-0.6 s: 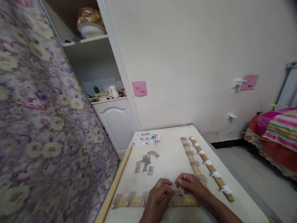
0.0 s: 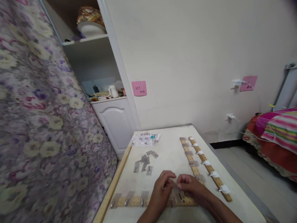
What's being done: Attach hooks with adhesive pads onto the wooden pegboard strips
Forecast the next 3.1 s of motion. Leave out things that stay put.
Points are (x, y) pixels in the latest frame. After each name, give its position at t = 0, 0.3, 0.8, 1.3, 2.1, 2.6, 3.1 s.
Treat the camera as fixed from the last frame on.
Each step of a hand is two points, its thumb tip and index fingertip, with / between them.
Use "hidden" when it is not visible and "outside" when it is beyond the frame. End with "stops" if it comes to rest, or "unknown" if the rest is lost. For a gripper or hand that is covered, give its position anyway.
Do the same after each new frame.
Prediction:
clear adhesive hook: (176, 187) (180, 187) (186, 201) stops
left hand: (173, 183)/(175, 181) (175, 191)/(176, 191) (186, 204)/(187, 213) (185, 202)/(186, 212) (186, 202)/(187, 211) stops
right hand: (178, 186)/(180, 186) (181, 182)/(184, 183) (185, 194)/(184, 193) (186, 191)/(183, 192) (186, 192)/(184, 192) (187, 199)/(183, 192) (187, 200)/(183, 193)

